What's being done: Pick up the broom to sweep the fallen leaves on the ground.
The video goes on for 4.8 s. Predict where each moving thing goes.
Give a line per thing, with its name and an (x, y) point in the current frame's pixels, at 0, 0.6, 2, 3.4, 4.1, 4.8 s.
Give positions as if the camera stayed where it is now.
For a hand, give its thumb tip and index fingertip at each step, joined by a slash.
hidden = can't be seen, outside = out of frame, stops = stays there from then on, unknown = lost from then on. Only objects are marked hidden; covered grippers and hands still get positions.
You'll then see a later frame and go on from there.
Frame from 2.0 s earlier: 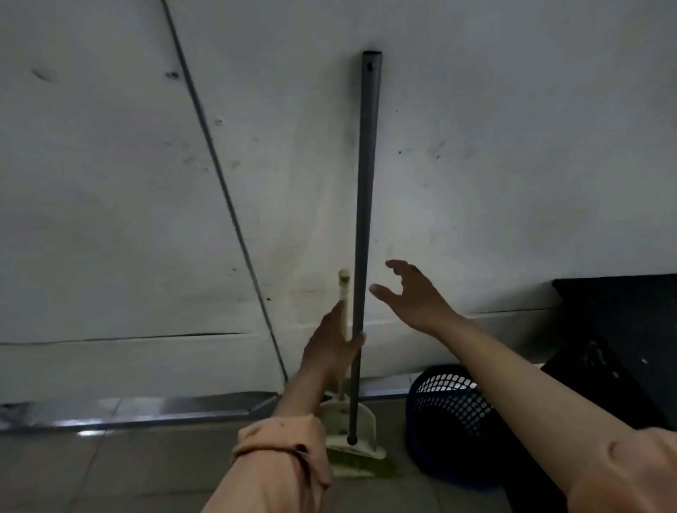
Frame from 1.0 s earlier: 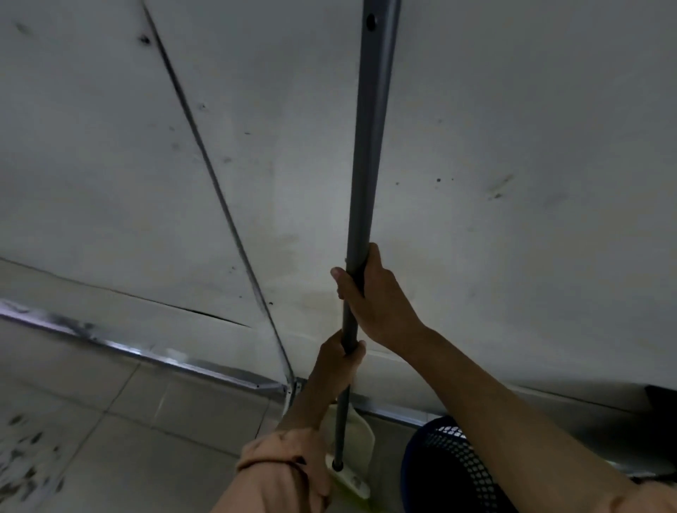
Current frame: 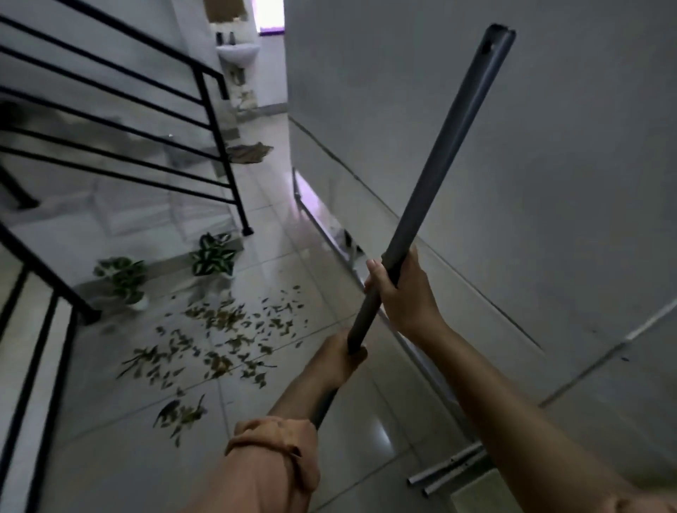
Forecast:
grey-handled broom with green bristles: (363, 323) (232, 293) (170, 250) (133, 263) (184, 247) (172, 240)
pile of dry leaves: (212, 344) (212, 344) (194, 298) (125, 241) (169, 249) (179, 269)
left hand: (365, 350)/(367, 345) (241, 310)/(238, 313) (175, 267)/(175, 266) (128, 276)/(133, 275) (185, 257)/(189, 257) (168, 253)/(175, 250)
right hand: (366, 257)/(382, 252) (215, 249)/(225, 248) (158, 209)/(157, 205) (126, 239)/(130, 237) (178, 220)/(180, 217) (167, 215)/(166, 210)

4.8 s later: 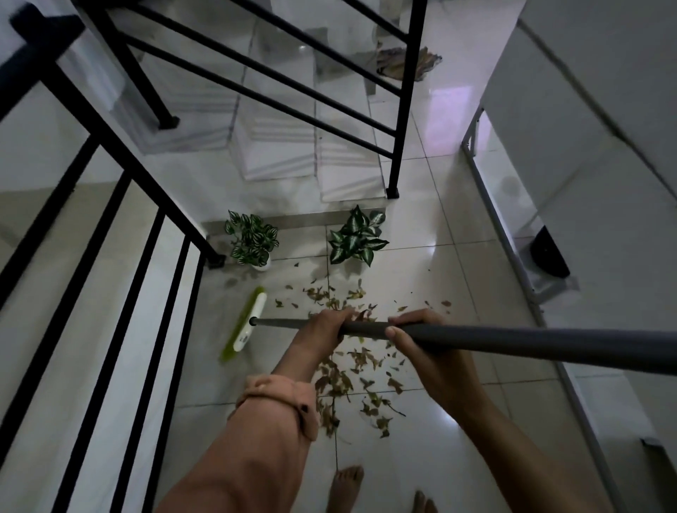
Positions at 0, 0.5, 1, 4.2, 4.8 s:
grey-handled broom with green bristles: (360, 329) (345, 323) (409, 354) (400, 338) (464, 465)
pile of dry leaves: (354, 354) (354, 354) (344, 343) (361, 340) (378, 408)
left hand: (341, 326)/(351, 321) (332, 316)/(342, 320) (399, 348)/(404, 352) (387, 332)/(399, 321) (439, 426)/(452, 425)
right hand: (388, 334)/(389, 324) (368, 328)/(359, 319) (494, 373)/(483, 370) (437, 381)/(423, 352) outside

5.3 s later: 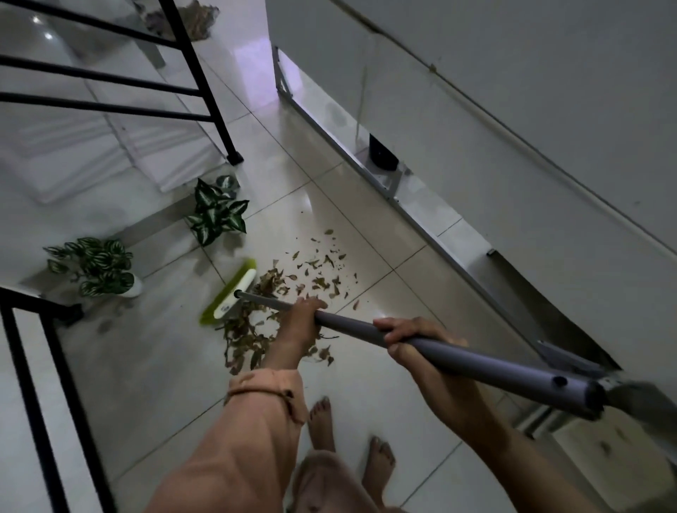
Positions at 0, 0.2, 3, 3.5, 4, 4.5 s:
grey-handled broom with green bristles: (330, 320) (360, 331) (277, 328) (312, 291) (354, 247) (418, 162)
pile of dry leaves: (275, 320) (277, 336) (286, 273) (290, 287) (292, 297) (322, 269)
left hand: (315, 319)/(325, 305) (340, 327)/(354, 316) (261, 343)/(258, 323) unknown
right hand: (375, 364)/(351, 322) (424, 344)/(393, 311) (327, 300)/(306, 290) unknown

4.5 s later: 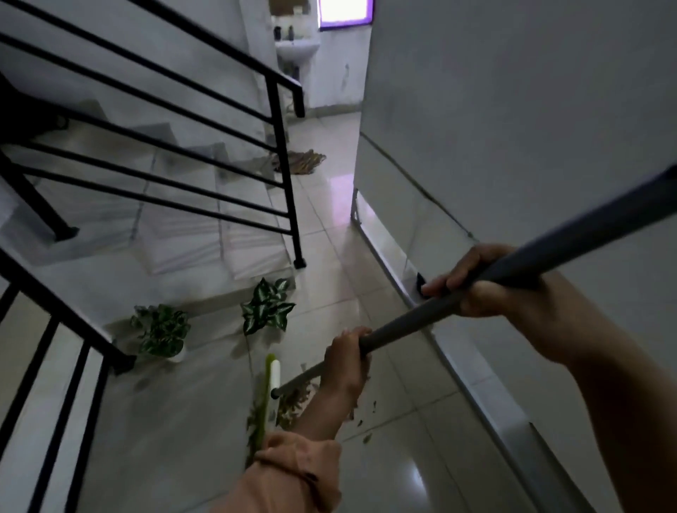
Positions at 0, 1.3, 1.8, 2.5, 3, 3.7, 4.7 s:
grey-handled broom with green bristles: (378, 340) (332, 344) (273, 373) (178, 370) (206, 337) (196, 351) (244, 324)
pile of dry leaves: (298, 400) (309, 406) (240, 396) (149, 391) (151, 353) (190, 364) (217, 345)
left hand: (363, 346)/(375, 333) (329, 315)/(336, 309) (264, 353)/(270, 341) (142, 355)/(149, 332) (162, 319)/(172, 295) (152, 344)/(157, 321) (224, 319)/(225, 303)
right hand: (454, 292)/(455, 289) (345, 361)/(338, 353) (276, 388)/(290, 369) (202, 381)/(211, 376) (234, 349)/(238, 349) (216, 362)/(223, 356) (257, 329)/(262, 325)

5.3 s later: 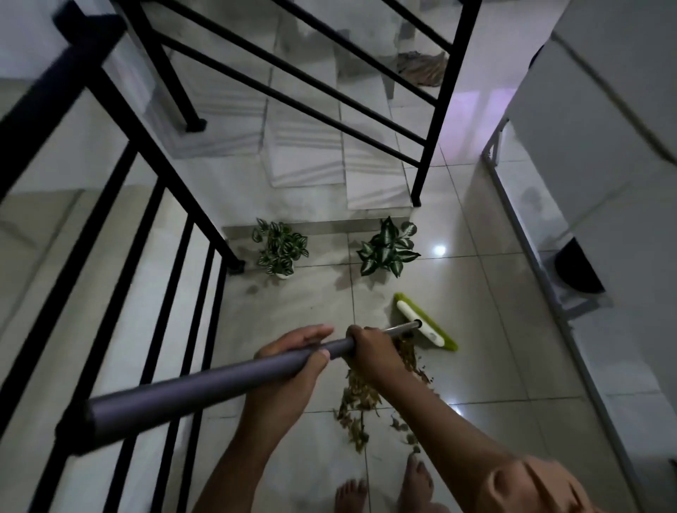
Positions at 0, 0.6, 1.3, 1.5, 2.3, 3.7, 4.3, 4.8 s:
grey-handled broom with green bristles: (338, 348) (341, 400) (289, 364) (288, 382) (320, 370) (593, 443) (504, 451) (512, 416)
pile of dry leaves: (370, 386) (351, 415) (347, 418) (344, 419) (372, 417) (395, 400) stops
left hand: (323, 355)/(330, 324) (315, 407)/(325, 378) (266, 359)/(273, 356) (236, 388)/(254, 370) (293, 359)/(310, 364) (544, 428)/(527, 419) (472, 451)/(456, 424) (486, 412)/(473, 396)
right hand: (341, 345)/(346, 341) (352, 391)/(356, 379) (300, 357)/(309, 351) (304, 368)/(313, 359) (324, 365)/(333, 356) outside (562, 382)/(564, 379) (591, 321)/(591, 321)

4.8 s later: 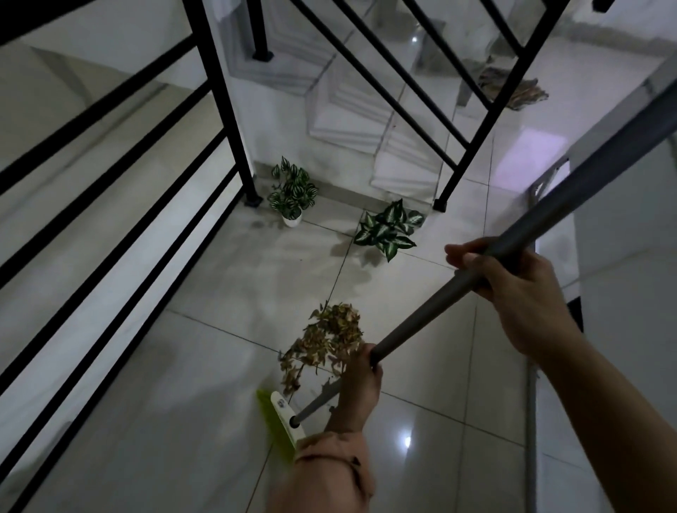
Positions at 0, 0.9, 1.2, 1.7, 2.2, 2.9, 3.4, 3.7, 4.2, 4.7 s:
grey-handled broom with green bristles: (385, 347) (367, 341) (327, 334) (370, 275) (338, 299) (396, 298) (397, 300) (438, 302) (392, 299) (424, 324)
pile of dry leaves: (324, 341) (324, 341) (324, 341) (323, 323) (331, 322) (331, 322) (331, 322) (346, 319) (356, 308) (358, 304)
left hand: (379, 358)/(377, 345) (365, 353)/(361, 334) (321, 350)/(322, 335) (364, 297)/(369, 292) (328, 320)/(334, 307) (373, 318)/(383, 315) (372, 310)/(383, 319) (404, 319)/(411, 318) (366, 302)/(378, 308) (393, 327)/(405, 331)
right hand: (467, 255)/(461, 248) (473, 227)/(465, 217) (395, 258)/(389, 252) (454, 176)/(446, 167) (416, 241)/(416, 237) (523, 229)/(523, 228) (488, 265)/(491, 262) (575, 254)/(569, 250) (466, 294)/(474, 297) (540, 329)/(552, 334)

